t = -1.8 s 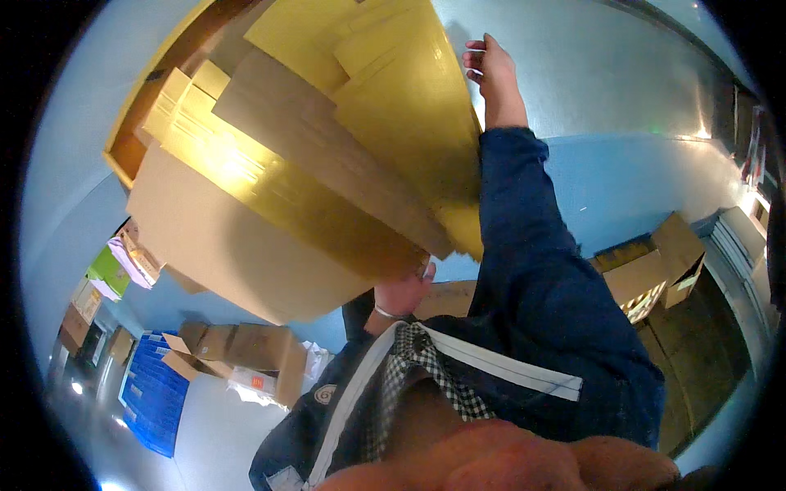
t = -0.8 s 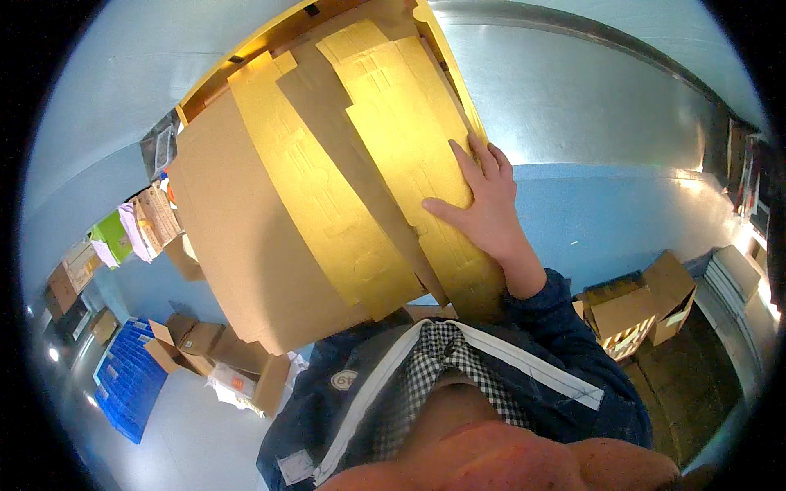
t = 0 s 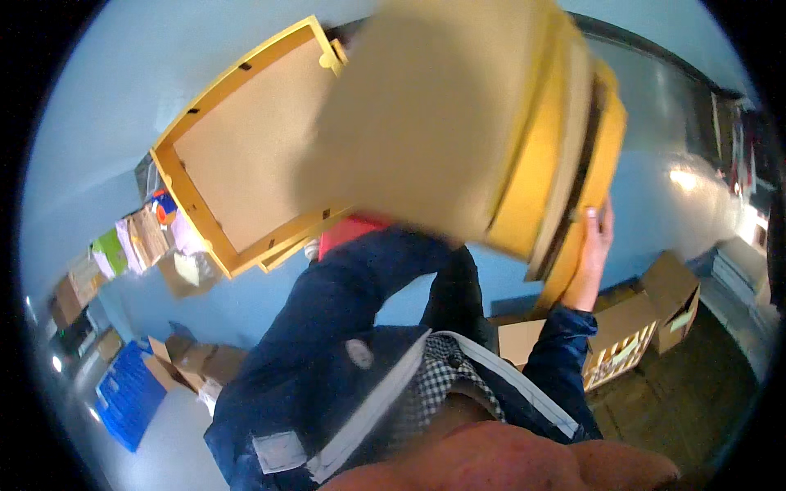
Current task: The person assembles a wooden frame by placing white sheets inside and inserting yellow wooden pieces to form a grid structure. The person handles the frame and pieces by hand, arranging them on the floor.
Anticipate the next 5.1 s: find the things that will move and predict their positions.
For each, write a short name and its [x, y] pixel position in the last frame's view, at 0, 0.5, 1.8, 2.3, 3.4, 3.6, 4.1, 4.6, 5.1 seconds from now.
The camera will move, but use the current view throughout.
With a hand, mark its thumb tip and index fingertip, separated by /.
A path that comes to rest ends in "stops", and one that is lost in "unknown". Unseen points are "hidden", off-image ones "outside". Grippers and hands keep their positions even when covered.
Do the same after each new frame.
yellow cardboard tray: [258, 147] [258, 147] [258, 147] [258, 147] [248, 161] [199, 185] [171, 208] [169, 214] [208, 232]
stack of yellow cardboard trays: [285, 255] [285, 255] [285, 255] [285, 255] [297, 224] [262, 223] [224, 256] stops
stack of large brown and white sheets: [418, 123] [508, 92] stops
bunch of gold and brown cardboard strips: [559, 160] [572, 131] [565, 139] stops
red plastic stool: [350, 231] [350, 231] [397, 246] hidden hidden hidden hidden hidden [420, 229]
left hand: [521, 160]/[530, 165] [387, 262]/[393, 267] [388, 216]/[386, 211] [240, 248]/[242, 239] unknown
right hand: [590, 207]/[604, 193] [559, 160]/[573, 167] [389, 223]/[390, 216] [439, 147]/[441, 136] [360, 107]/[354, 101] [275, 105]/[273, 102] [248, 128]/[252, 118] [192, 160]/[202, 130] [301, 170]/[291, 147]

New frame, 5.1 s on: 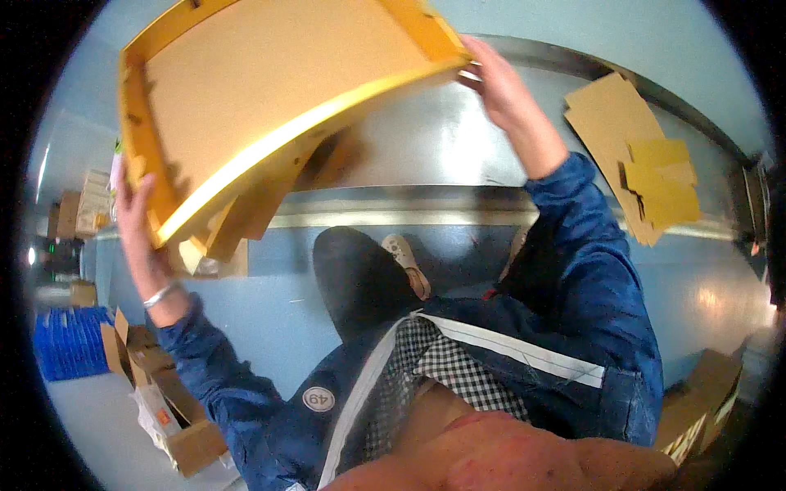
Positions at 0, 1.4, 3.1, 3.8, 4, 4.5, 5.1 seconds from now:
yellow cardboard tray: [276, 92] [461, 134] [499, 152] stops
stack of large brown and white sheets: [614, 129] [614, 129] [609, 102] [632, 164] [629, 166] [631, 173] [636, 178]
brown-backed cardboard strip: hidden hidden [628, 174] [583, 208] stops
left hand: [150, 176]/[138, 156] [410, 171]/[371, 152] [622, 60]/[617, 67] [551, 144]/[545, 140] [505, 165]/[504, 164] [500, 171]/[503, 168] [502, 179]/[506, 176]
right hand: [469, 43]/[453, 37] [542, 157]/[555, 138] [624, 225]/[654, 193] [638, 202]/[633, 203] [632, 209]/[624, 222] [647, 220]/[645, 237] [635, 221]/[635, 234]

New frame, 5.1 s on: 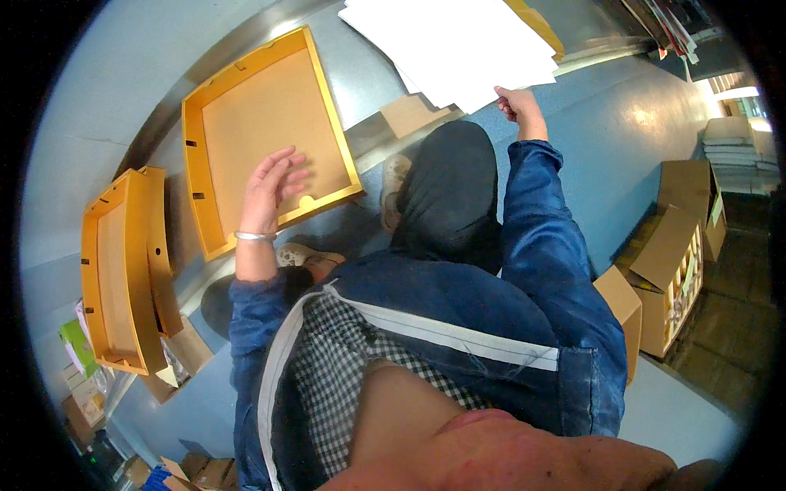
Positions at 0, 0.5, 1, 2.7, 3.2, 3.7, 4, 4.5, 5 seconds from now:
large white sheet: [452, 44] [459, 24] [300, 64] [140, 399] [110, 346] [176, 238] [234, 205] [247, 180] [274, 156]
left hand: [285, 159]/[294, 149] [322, 112]/[334, 109] [201, 127]/[205, 106] unknown
right hand: [493, 87]/[500, 100] [514, 57]/[510, 54] [511, 103]/[528, 93] unknown

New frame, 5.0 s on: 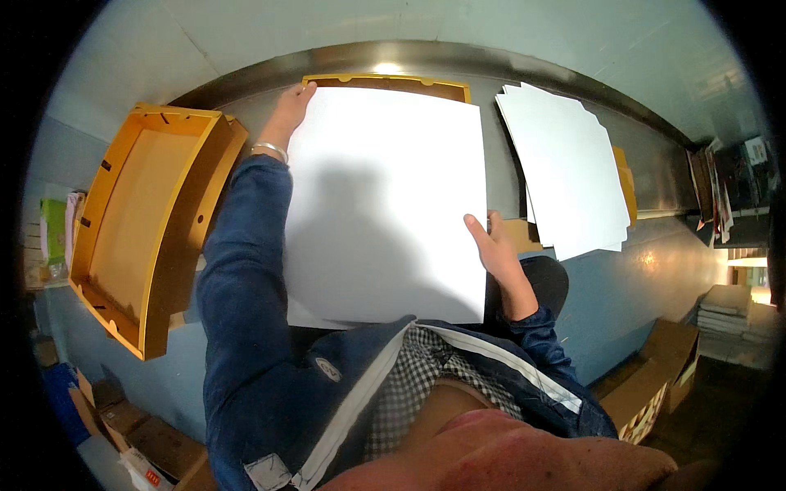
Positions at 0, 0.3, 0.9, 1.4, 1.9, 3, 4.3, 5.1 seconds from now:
stack of large brown and white sheets: [565, 169] [565, 169] [565, 169] [565, 169] [565, 169] [565, 169] [559, 156] [567, 105]
large white sheet: [387, 206] [389, 204] [382, 199] [366, 206] [373, 214] [360, 181] [409, 169] [409, 169]
brown-backed cardboard strip: [522, 234] [522, 234] [522, 234] [522, 234] [522, 234] [522, 234] [522, 234] [546, 229]
left hand: [311, 84]/[309, 89] [305, 99]/[299, 96] [285, 133]/[272, 121] [284, 136]/[276, 121] [301, 309]/[282, 242] [322, 240]/[304, 204] [410, 250]/[439, 209] [573, 133]/[588, 129]
right hand: [471, 215]/[478, 221] [464, 211]/[479, 220] [472, 192]/[483, 201] [446, 182]/[457, 192] [459, 301]/[456, 230] [437, 206]/[442, 174] [602, 205]/[600, 200] [567, 229]/[560, 231]

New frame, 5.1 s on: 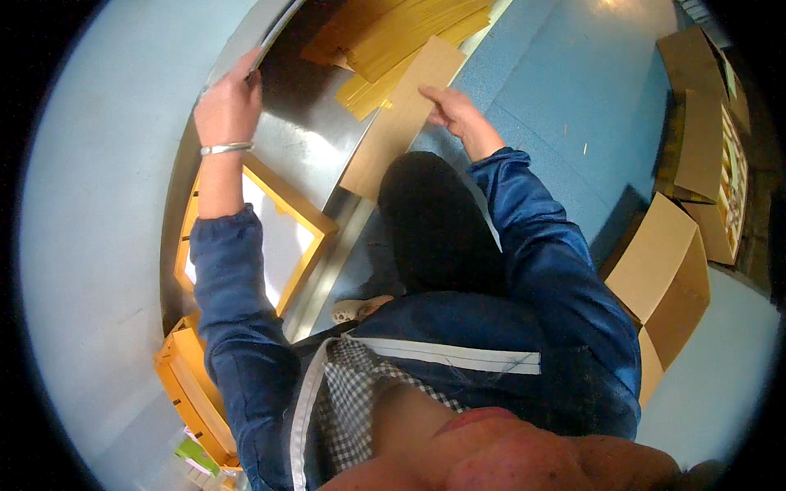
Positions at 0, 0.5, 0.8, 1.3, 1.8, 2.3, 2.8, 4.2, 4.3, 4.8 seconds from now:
stack of large brown and white sheets: [273, 31] [235, 34] [247, 32] [231, 33] [207, 43] [189, 68] [165, 83] outside outside [359, 45]
bunch of gold and brown cardboard strips: [387, 43] [387, 43] [400, 47] [374, 11] [353, 11] [352, 55] [267, 134] stops
brown-backed cardboard strip: [403, 117] [407, 24] [404, 28] [382, 17] [350, 5] [327, 60] [311, 130] stops
small bunch of gold and brown strips: hidden hidden hidden hidden hidden outside [354, 15] [486, 25] [542, 79] outside
left hand: [255, 76]/[259, 50] [208, 78]/[201, 73] [227, 72]/[220, 52] [201, 77]/[191, 78] [178, 85]/[166, 109] [161, 121]/[160, 125] [131, 160]/[127, 162] [234, 81]/[247, 49] [280, 99]/[291, 68] [380, 132]/[357, 97]
right hand: [426, 88]/[430, 92] outside/[461, 1] [450, 24]/[450, 30] outside/[422, 7] outside [340, 43]/[335, 25] [306, 43]/[309, 29] [510, 47]/[499, 37] [546, 85]/[540, 80] [562, 72]/[541, 42]

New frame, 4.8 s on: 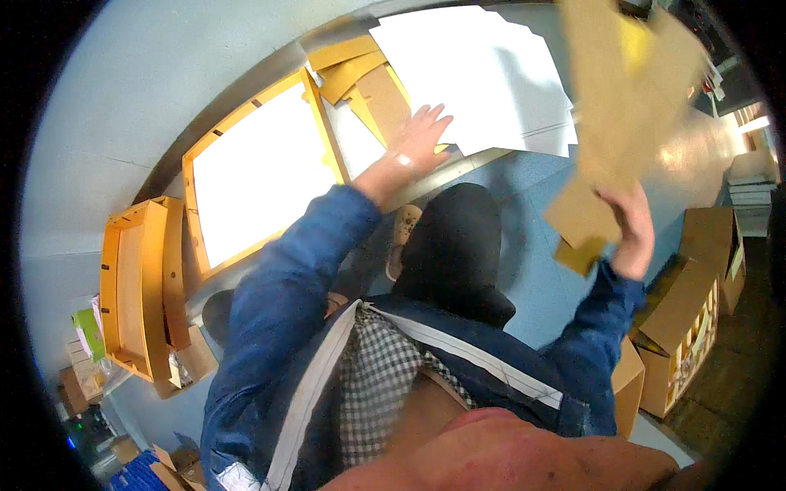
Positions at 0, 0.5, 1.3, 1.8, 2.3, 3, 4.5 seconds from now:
small bunch of gold and brown strips: [617, 117] [373, 90] stops
gold slotted cardboard strip: hidden [444, 82] [239, 226] [247, 219] [263, 219] [260, 222] [256, 234]
left hand: [445, 154]/[448, 117] [258, 264]/[243, 243] [243, 236]/[231, 213] [241, 228]/[245, 215] [250, 224]/[247, 206] [246, 225]/[253, 206] [228, 236]/[230, 219]
right hand: [605, 188]/[602, 160] [438, 65]/[439, 70] [257, 237]/[255, 223] [246, 206]/[249, 189] [259, 211]/[254, 191] [269, 193]/[257, 197] [290, 253]/[284, 235]

